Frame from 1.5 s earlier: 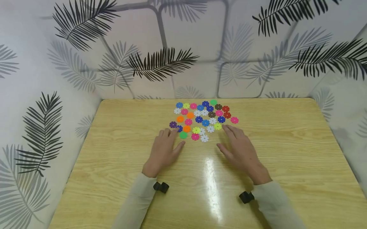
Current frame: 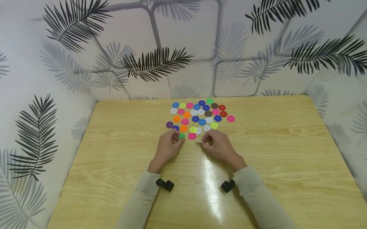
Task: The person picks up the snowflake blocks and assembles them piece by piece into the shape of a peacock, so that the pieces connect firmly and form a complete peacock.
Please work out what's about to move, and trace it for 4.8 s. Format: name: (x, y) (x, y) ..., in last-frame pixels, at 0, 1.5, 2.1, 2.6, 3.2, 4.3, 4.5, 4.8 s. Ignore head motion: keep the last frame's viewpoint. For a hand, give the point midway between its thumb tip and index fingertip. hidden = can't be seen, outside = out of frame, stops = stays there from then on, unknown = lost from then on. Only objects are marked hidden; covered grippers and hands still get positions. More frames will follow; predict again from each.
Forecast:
green snowflake block: (182, 136) (190, 140) (187, 138) stops
white snowflake block: (199, 142) (194, 138) (188, 134) stops
pink snowflake block: (192, 136) (192, 136) (194, 139) (193, 144) (194, 146) (194, 148) (195, 139) (194, 136)
right hand: (201, 140) (197, 137) (193, 138) (192, 141) (195, 144) (193, 145) (194, 138) (196, 135)

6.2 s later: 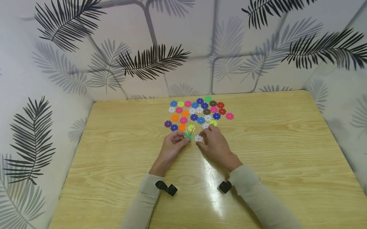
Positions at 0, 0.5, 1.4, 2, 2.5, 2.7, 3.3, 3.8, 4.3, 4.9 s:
white snowflake block: (198, 139) (196, 135) (195, 138) (197, 135) (195, 132) stops
white snowflake block: (205, 126) (205, 126) (205, 126) (205, 126) (202, 134) (200, 136) stops
yellow snowflake block: (213, 123) (213, 123) (213, 123) (213, 123) (213, 123) (213, 123) (213, 123) (213, 123) (214, 127) (215, 132)
right hand: (198, 138) (199, 135) (197, 138) (206, 125) (204, 133) (203, 135) (201, 137) (201, 137) (205, 127) (211, 131)

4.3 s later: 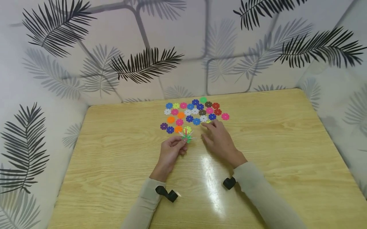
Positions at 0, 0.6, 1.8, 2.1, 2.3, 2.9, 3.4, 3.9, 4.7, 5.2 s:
yellow snowflake block: (210, 128) (210, 133) (194, 140) (194, 141) (194, 142) (193, 140) (194, 142) (194, 139) stops
pink snowflake block: (225, 116) (225, 116) (225, 116) (225, 116) (225, 116) (225, 116) (224, 122) (207, 136) (202, 138) (203, 139)
right hand: (201, 129) (207, 132) (197, 141) (196, 142) (197, 142) (205, 131) (221, 121) (208, 134) (205, 138) (205, 139)

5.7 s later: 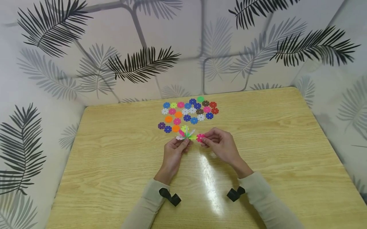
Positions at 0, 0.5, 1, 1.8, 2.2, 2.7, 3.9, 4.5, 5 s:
pink snowflake block: (200, 138) (199, 137) (200, 140) (201, 139) (200, 138) (199, 139) (199, 143) (199, 144) (192, 142)
dark blue snowflake block: (209, 115) (209, 115) (209, 122) (207, 129) (198, 128) (194, 129) (198, 134) (199, 134) (194, 133)
white snowflake block: (201, 117) (201, 117) (201, 117) (201, 117) (201, 117) (201, 117) (192, 126) (192, 127) (189, 125)
right hand: (203, 137) (203, 128) (206, 123) (205, 129) (199, 127) (196, 126) (192, 123) (192, 122) (190, 129)

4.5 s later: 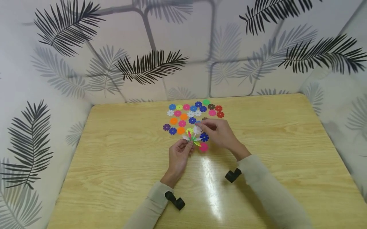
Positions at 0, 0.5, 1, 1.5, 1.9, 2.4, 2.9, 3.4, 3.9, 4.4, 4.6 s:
white snowflake block: (186, 137) (182, 135) (187, 137) (189, 138) (189, 138) (188, 139) (188, 138) (189, 136) (190, 134) (192, 134) (194, 135)
pink snowflake block: (189, 135) (185, 132) (192, 135) (194, 136) (194, 137) (193, 137) (193, 136) (194, 136) (196, 136) (197, 137) (198, 138)
white snowflake block: (198, 138) (194, 137) (199, 141) (200, 141) (200, 143) (199, 144) (198, 144) (197, 145) stops
yellow snowflake block: (197, 144) (192, 142) (198, 145) (199, 146) (198, 148) (197, 148) (197, 146) (194, 147) (191, 147) stops
pink snowflake block: (204, 147) (197, 146) (202, 149) (203, 150) (202, 152) (201, 153) (201, 151) (199, 152) (191, 153) stops
dark blue snowflake block: (204, 137) (200, 136) (206, 140) (207, 141) (206, 143) (205, 144) (205, 143) (202, 146) (200, 149) (199, 152) (199, 152)
white snowflake block: (197, 130) (194, 128) (202, 132) (202, 135) hidden hidden hidden hidden (204, 140) (205, 144) (205, 144)
yellow snowflake block: (190, 131) (193, 128) (196, 124) (194, 129) (193, 130) (193, 130) (190, 130) (195, 131) (199, 131) (202, 133) (203, 135)
right hand: (197, 125) (195, 132) (197, 121) (195, 126) (194, 128) (193, 128) (191, 127) (186, 135) (202, 121) (204, 124) (202, 122)

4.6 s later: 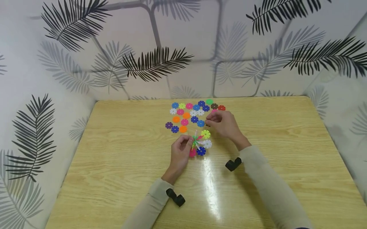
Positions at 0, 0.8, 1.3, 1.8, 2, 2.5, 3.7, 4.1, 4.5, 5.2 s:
green snowflake block: (196, 141) (193, 141) (191, 136) (190, 136) (189, 135) (189, 135) (188, 135) (185, 134) (187, 135) (190, 137)
white snowflake block: (196, 134) (193, 134) (187, 131) (183, 137) (182, 137) (182, 136) (181, 137) (179, 136) (180, 136) (183, 137)
pink snowflake block: (200, 137) (197, 138) (192, 130) (185, 132) (184, 131) (183, 131) (181, 132) (180, 131) (181, 132) (186, 133)
white snowflake block: (201, 142) (198, 143) (196, 133) (191, 130) (189, 130) (189, 129) (187, 129) (185, 129) (187, 130) (191, 132)
white snowflake block: (198, 146) (195, 147) (197, 138) (195, 132) (194, 131) (194, 131) (192, 131) (191, 130) (192, 132) (195, 134)
yellow snowflake block: (193, 146) (194, 144) (194, 143) (196, 137) (195, 136) (195, 136) (193, 135) (192, 135) (193, 137) (195, 139)
pink snowflake block: (193, 153) (191, 153) (197, 148) (202, 137) (202, 137) (201, 136) (200, 135) (197, 136) (199, 137) (202, 141)
dark blue snowflake block: (201, 151) (198, 151) (203, 140) (199, 128) (198, 127) (197, 128) (196, 127) (194, 127) (196, 128) (199, 131)
white snowflake block: (207, 144) (204, 144) (202, 130) (191, 124) (189, 123) (188, 123) (186, 123) (185, 123) (186, 123) (191, 125)
yellow snowflake block: (206, 134) (203, 136) (193, 124) (181, 128) (180, 127) (179, 127) (177, 127) (175, 127) (177, 127) (182, 128)
brown snowflake block: (209, 122) (194, 129) (183, 126) (177, 137) (176, 136) (175, 136) (175, 137) (172, 135) (173, 136) (176, 136)
light blue snowflake block: (201, 123) (201, 123) (201, 123) (202, 124) (204, 126) (209, 135) (206, 136) (204, 136) (205, 138) (207, 143)
dark blue snowflake block: (194, 119) (194, 119) (194, 119) (194, 119) (194, 119) (194, 119) (194, 119) (196, 123) (205, 134) (206, 128)
left hand: (194, 137) (192, 137) (191, 136) (191, 136) (190, 136) (189, 135) (188, 134) (187, 134) (187, 135) (189, 137)
right hand: (205, 121) (195, 127) (199, 115) (203, 124) (206, 126) (210, 135) (208, 127) (197, 125) (203, 132) (208, 127)

